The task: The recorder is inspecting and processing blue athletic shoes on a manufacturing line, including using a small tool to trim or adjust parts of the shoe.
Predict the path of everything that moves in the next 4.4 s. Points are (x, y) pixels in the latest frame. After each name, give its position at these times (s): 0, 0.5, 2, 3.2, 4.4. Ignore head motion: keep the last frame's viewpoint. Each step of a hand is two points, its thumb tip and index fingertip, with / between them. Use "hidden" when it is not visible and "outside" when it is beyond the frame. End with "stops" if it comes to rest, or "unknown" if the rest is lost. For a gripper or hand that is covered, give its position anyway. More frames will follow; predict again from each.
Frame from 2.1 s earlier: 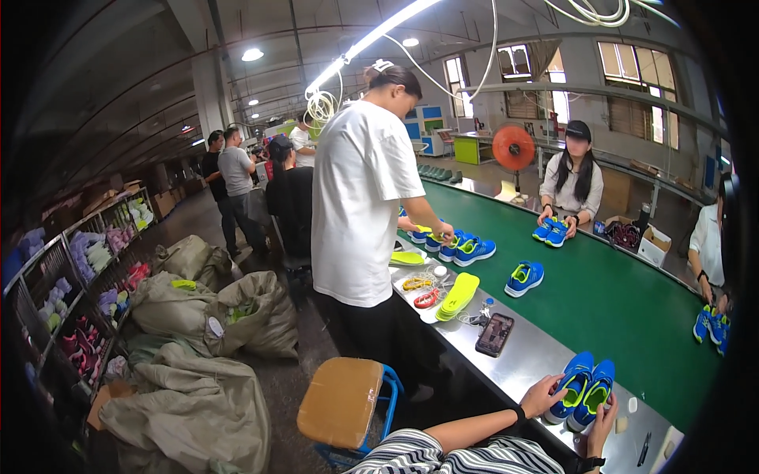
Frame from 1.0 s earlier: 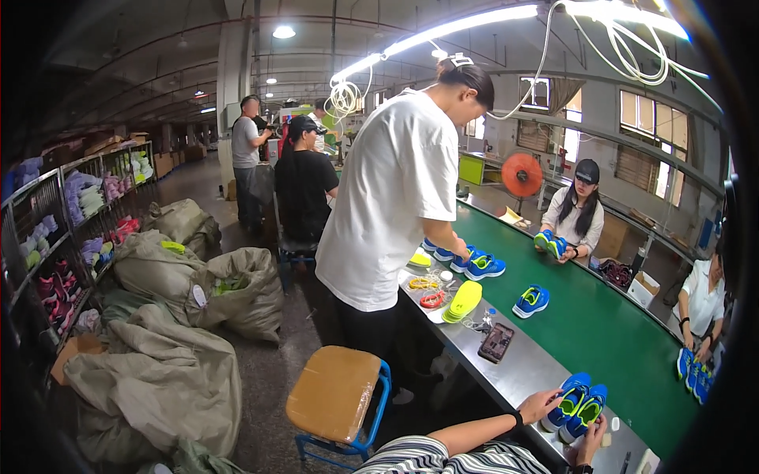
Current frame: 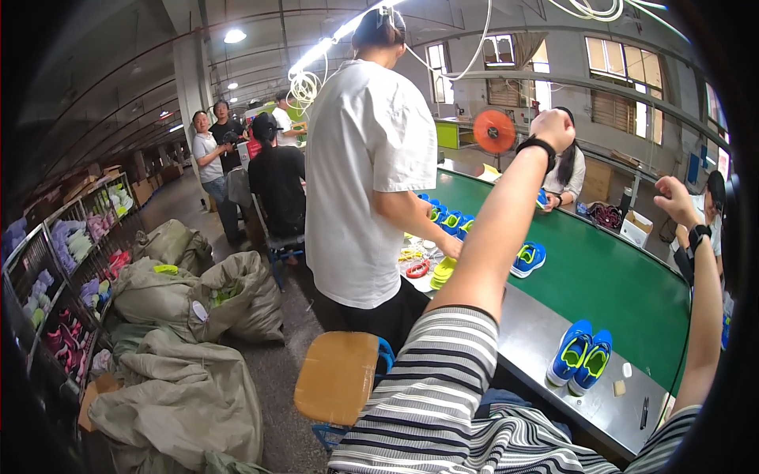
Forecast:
blue athletic shoe with lime lining: (591, 363) (591, 363) (591, 363) (574, 381) (591, 366)
left hand: (570, 130)/(569, 130) (586, 113)/(586, 113) unknown
right hand: (659, 202)/(660, 188) (668, 166)/(667, 149) (654, 157)/(649, 132) (588, 387)/(586, 374) (605, 365)/(607, 349)

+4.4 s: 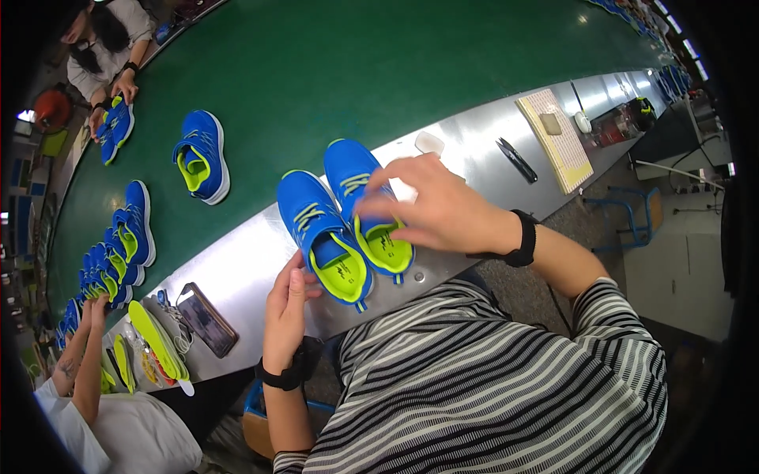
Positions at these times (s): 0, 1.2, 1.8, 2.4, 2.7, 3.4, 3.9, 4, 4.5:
blue athletic shoe with lime lining: (323, 237) outside outside outside outside outside outside outside hidden
blue athletic shoe with lime lining: (366, 207) outside outside outside outside outside outside outside hidden
blue athletic shoe with lime lining: (138, 223) (150, 205) (176, 203) (260, 242) (262, 250) (298, 239) (321, 167) (355, 108) (340, 25)
blue athletic shoe with lime lining: (202, 156) (202, 156) (238, 144) (337, 187) (354, 190) (339, 213) (355, 251) (364, 196) (323, 78)
left hand: (296, 269)/(301, 253) (160, 229)/(138, 231) (170, 229)/(167, 215) (281, 297)/(237, 282) (287, 306)/(242, 296) (279, 291)/(281, 268) (278, 303)/(284, 291) (279, 304)/(285, 294) (284, 304)/(291, 296)
right hand: (394, 244)/(370, 219) (331, 15)/(328, 7) (255, 154)/(255, 135) (389, 247)/(378, 178) (401, 249)/(390, 197) (357, 262)/(323, 261) (367, 226)/(365, 201) (377, 157)/(387, 133) outside

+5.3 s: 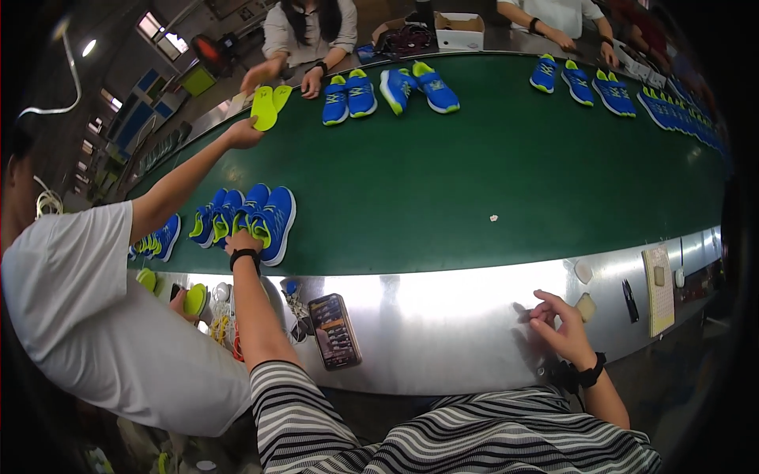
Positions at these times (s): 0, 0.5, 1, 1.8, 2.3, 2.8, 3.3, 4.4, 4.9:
blue athletic shoe with lime lining: (251, 216) (453, 298) (470, 324) (472, 303) (466, 318) (484, 316) (606, 187) (570, 89) hidden
blue athletic shoe with lime lining: (276, 224) (498, 295) (521, 312) (520, 289) (498, 310) (502, 315) (560, 191) (555, 88) (555, 88)
blue athletic shoe with lime lining: hidden hidden (233, 217) (233, 217) (233, 217) (233, 217) (233, 217) (245, 202) (321, 202)
blue athletic shoe with lime lining: hidden hidden (260, 220) (260, 220) (260, 220) (260, 220) (260, 220) (272, 211) (346, 216)
left hand: (264, 238)/(247, 230) (424, 335)/(417, 317) (462, 363)/(452, 326) (475, 354)/(441, 318) (451, 343)/(438, 319) (407, 346)/(422, 335) (428, 351)/(441, 349) (256, 229)/(226, 204) (317, 227)/(298, 202)
right hand: (536, 324)/(536, 296) (521, 335)/(530, 297) (545, 339)/(541, 304) (550, 341)/(565, 289) (528, 338)/(532, 298) (511, 345)/(509, 341) (606, 155)/(613, 150) (512, 327)/(515, 290) (509, 320)/(511, 285)

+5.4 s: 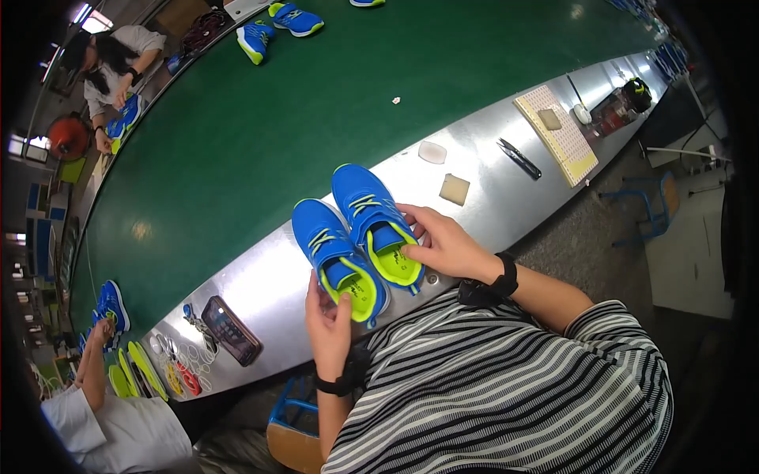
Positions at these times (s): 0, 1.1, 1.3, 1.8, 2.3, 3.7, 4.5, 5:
blue athletic shoe with lime lining: (334, 258) (285, 266) (301, 260) (322, 248) (366, 108) hidden hidden hidden
blue athletic shoe with lime lining: (377, 225) (351, 229) (355, 232) (363, 223) (383, 186) hidden hidden hidden
left hand: (344, 296)/(321, 273) (317, 312)/(269, 276) (290, 283)/(276, 254) (310, 284)/(306, 262) (333, 306)/(325, 296) (340, 294)/(333, 292) (307, 283)/(307, 279) (169, 171)/(173, 175)
right hand: (408, 251)/(401, 209) (393, 273)/(379, 194) (365, 221)/(363, 183) (372, 265)/(347, 256) (397, 154)/(400, 134) (365, 211)/(362, 211) (360, 211)/(352, 208) (319, 51)/(317, 44)

